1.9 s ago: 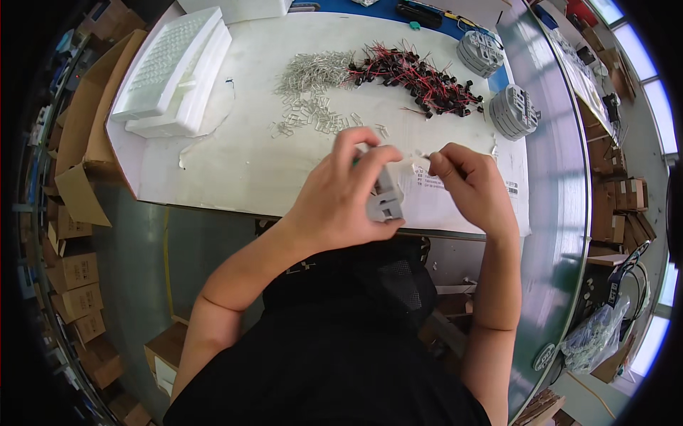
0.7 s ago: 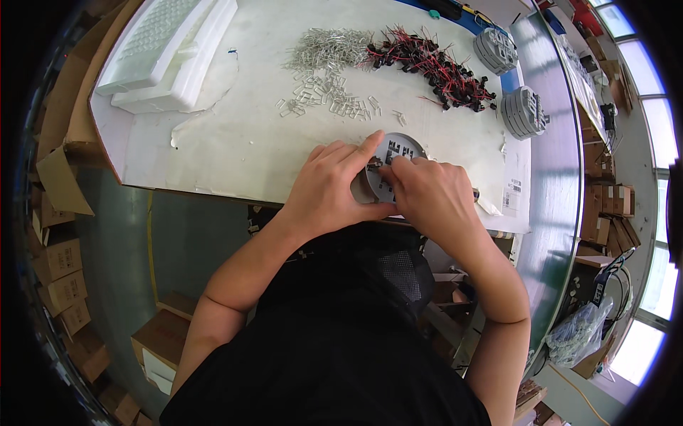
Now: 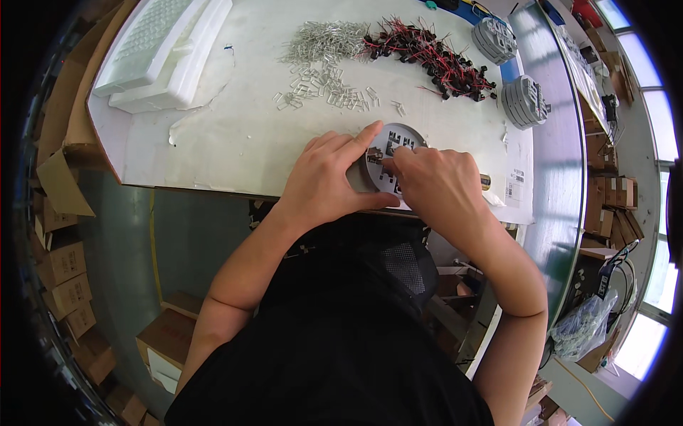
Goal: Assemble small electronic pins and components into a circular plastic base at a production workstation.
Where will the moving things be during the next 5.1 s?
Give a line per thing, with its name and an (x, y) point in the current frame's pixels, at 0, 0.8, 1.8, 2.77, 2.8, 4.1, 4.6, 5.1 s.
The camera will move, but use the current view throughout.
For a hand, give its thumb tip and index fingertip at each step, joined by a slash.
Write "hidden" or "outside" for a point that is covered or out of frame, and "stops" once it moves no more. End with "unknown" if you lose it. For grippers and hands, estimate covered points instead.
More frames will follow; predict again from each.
round grey plastic base: (395, 159) (569, 193) (571, 271) stops
round grey plastic base: (530, 100) (530, 100) (383, 166) (378, 162) (377, 163) (385, 161) stops
metal tweezers: (438, 170) hidden (443, 147) (435, 106) (434, 106) (481, 125) (430, 120) (432, 118)
small green terminal block: hidden (361, 139) hidden (369, 132) (368, 133) (379, 125) (376, 131) (376, 133)
left hand: (388, 200)/(382, 118) (351, 144)/(363, 130) (381, 185)/(384, 121) (374, 179)/(373, 117) (374, 180)/(372, 118) (383, 176)/(386, 116) (381, 171)/(385, 119) (378, 172)/(383, 120)
right hand: (390, 169)/(407, 172) (584, 200)/(585, 203) (425, 140)/(431, 142) (416, 101)/(422, 95) (415, 102)/(422, 95) (444, 102)/(448, 101) (399, 131)/(413, 136) (400, 131)/(416, 137)

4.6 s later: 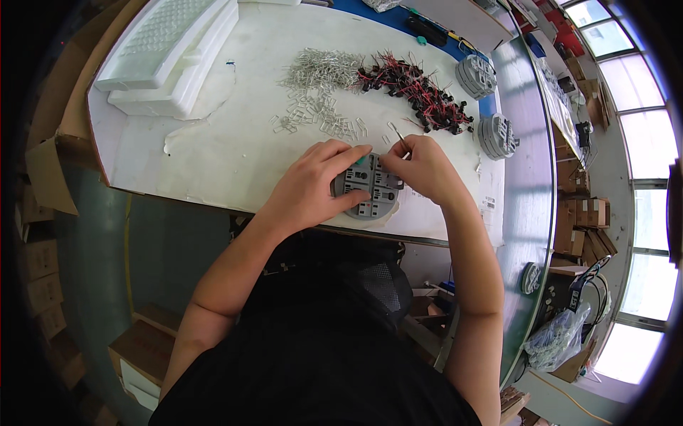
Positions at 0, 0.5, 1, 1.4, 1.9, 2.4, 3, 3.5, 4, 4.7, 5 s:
metal tweezers: (409, 150) (411, 149) (405, 156) (414, 164) (418, 154) (434, 167) (436, 205) (440, 211) (393, 219) (442, 206) (435, 197)
small green terminal block: (361, 160) (360, 161) (356, 162) (373, 163) (377, 163) (381, 163) stops
black component with red wires: hidden hidden hidden hidden (422, 127) (413, 157) (408, 185) (408, 190) (385, 198) (388, 200) hidden
left hand: (363, 197)/(369, 148) (360, 197)/(367, 149) (355, 189)/(363, 147) (367, 168)/(377, 150) (369, 175)/(374, 161) (399, 167)/(398, 113) (395, 187)/(396, 185) (381, 200)/(377, 196) (370, 204)/(368, 195) (370, 200)/(369, 192) (372, 214)/(381, 170)
right hand: (380, 160)/(392, 164) (381, 160)/(395, 166) (380, 162)/(383, 170) (401, 142)/(394, 165) (400, 142)/(398, 154) (412, 165)/(416, 156) (405, 194)/(401, 185) (400, 202)/(407, 184) (398, 214)/(391, 202) (471, 178)/(431, 209) (470, 177)/(425, 202)

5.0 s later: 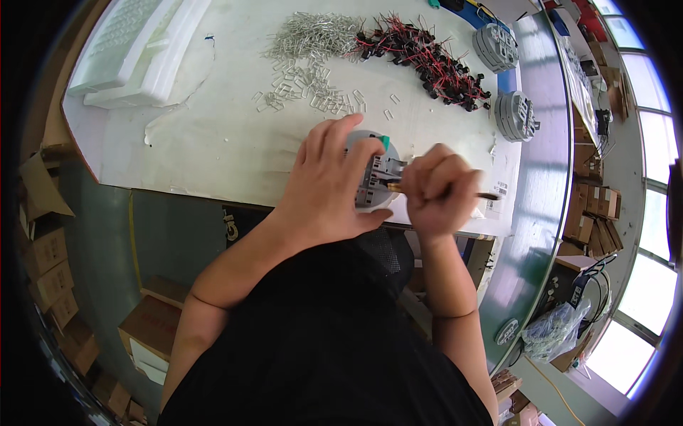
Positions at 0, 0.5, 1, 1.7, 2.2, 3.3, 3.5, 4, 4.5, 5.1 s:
round grey plastic base: (370, 170) (368, 169) (378, 171) (382, 175) (382, 174) (383, 172) (384, 171) (384, 174) stops
metal tweezers: (443, 192) (447, 188) (415, 181) (411, 192) (408, 193) stops
small green terminal block: (384, 142) (389, 186) hidden hidden hidden hidden (407, 170) (406, 173) (406, 171) hidden
left hand: (373, 198)/(383, 151) (371, 214)/(367, 135) (368, 213)/(367, 125) (371, 219)/(375, 132) (373, 220)/(372, 130) unknown
right hand: (486, 174)/(431, 193) (431, 175)/(437, 193) (382, 170)/(403, 183) (390, 183)/(410, 195) (378, 183)/(399, 197) (382, 184)/(398, 195) (380, 183)/(396, 194) (375, 189)/(391, 198) (373, 186)/(387, 192) (381, 186)/(404, 196)

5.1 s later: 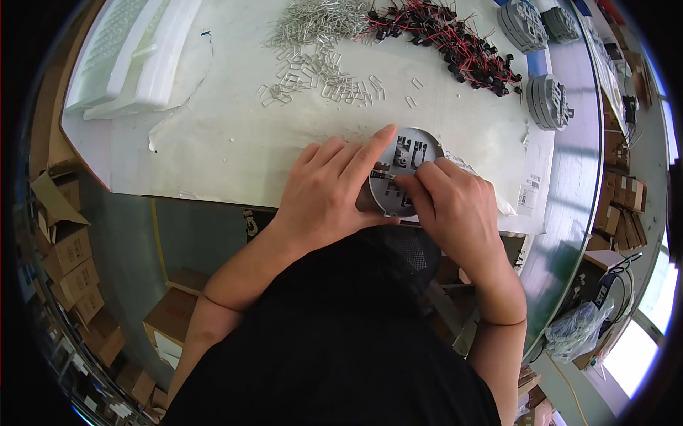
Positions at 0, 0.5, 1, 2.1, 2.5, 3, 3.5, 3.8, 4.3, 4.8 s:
round grey plastic base: (407, 171) (406, 171) (406, 171) (406, 168) (405, 167) (405, 169) (407, 170) (406, 171) (403, 162) (416, 147)
metal tweezers: (429, 190) (428, 189) (442, 190) (431, 187) (432, 187) (429, 189) (435, 187) (429, 192) (436, 187) (429, 240)
left hand: (394, 218)/(391, 126) (396, 218)/(392, 123) (392, 215)/(389, 121) (394, 219)/(392, 124) (392, 216)/(393, 122) (392, 216)/(395, 124) (392, 215)/(396, 127) (391, 219)/(393, 127) (388, 208)/(392, 118) (363, 161)/(377, 146)
right hand: (403, 181)/(428, 192) (402, 180)/(422, 188) (403, 180)/(424, 189) (399, 182)/(421, 190) (401, 177)/(425, 187) (402, 179)/(427, 190) (404, 183)/(430, 192) (398, 183)/(423, 193) (392, 188)/(408, 184) (416, 193)/(444, 167)

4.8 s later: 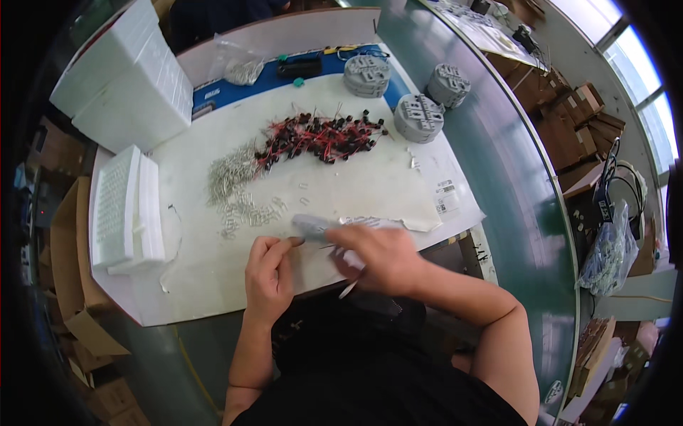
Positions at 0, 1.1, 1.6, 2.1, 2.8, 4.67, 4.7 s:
round grey plastic base: (318, 228) (472, 259) stops
metal tweezers: (354, 283) hidden hidden hidden (396, 217) (370, 166) (377, 164)
stack of round grey plastic bases: (448, 86) (455, 97) (433, 171) (438, 167) stops
round grey plastic base: (451, 80) (462, 90) (440, 165) (443, 156) (302, 247) (181, 271) (193, 272)
small green terminal block: hidden hidden hidden (281, 248) (287, 225) hidden hidden
left hand: (293, 254)/(294, 240) (273, 257)/(273, 249) (278, 256)/(277, 247) (286, 256)/(286, 248) (327, 274)/(290, 218) (223, 285)/(170, 264) (229, 285)/(175, 263)
right hand: (333, 258)/(329, 232) (444, 115)/(470, 90) (448, 205)/(438, 151) (468, 147)/(479, 156) (362, 233)/(371, 236) (333, 191)/(329, 182) (336, 191)/(334, 184)

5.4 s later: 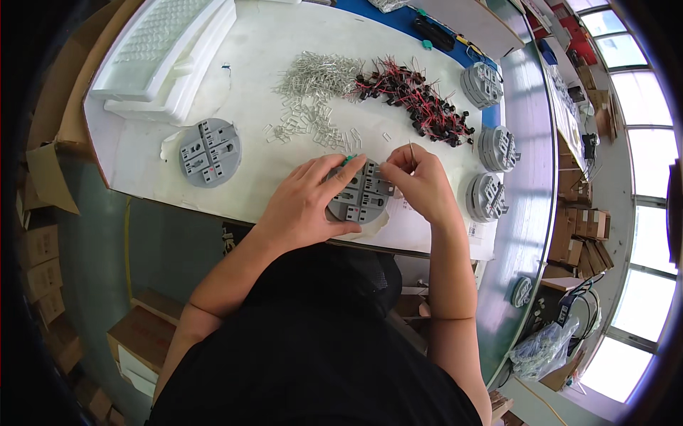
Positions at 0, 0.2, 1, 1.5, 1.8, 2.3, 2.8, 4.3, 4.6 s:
metal tweezers: (413, 165) (406, 160) (404, 165) (403, 158) (407, 170) (457, 155) (447, 177) (400, 235) (391, 233)
small green terminal block: (349, 160) (351, 160) (349, 162) (347, 168) (365, 171) (371, 173) (372, 181) stops
black component with red wires: hidden hidden hidden hidden hidden (431, 137) (428, 162) (379, 214) (373, 213)
left hand: (354, 227)/(364, 158) (354, 229)/(364, 158) (351, 231)/(364, 161) (345, 193)/(354, 149) (364, 179)/(370, 164) (371, 179)/(379, 164) (370, 193)/(380, 166) (360, 213)/(358, 209) (361, 215)/(358, 210)
right hand: (383, 169)/(391, 172) (379, 166)/(387, 169) (377, 175)/(382, 174) (384, 161)/(383, 169) (397, 148)/(386, 164) (432, 144)/(432, 144) (427, 171)/(430, 159) (389, 225)/(385, 210) (390, 225)/(380, 211)

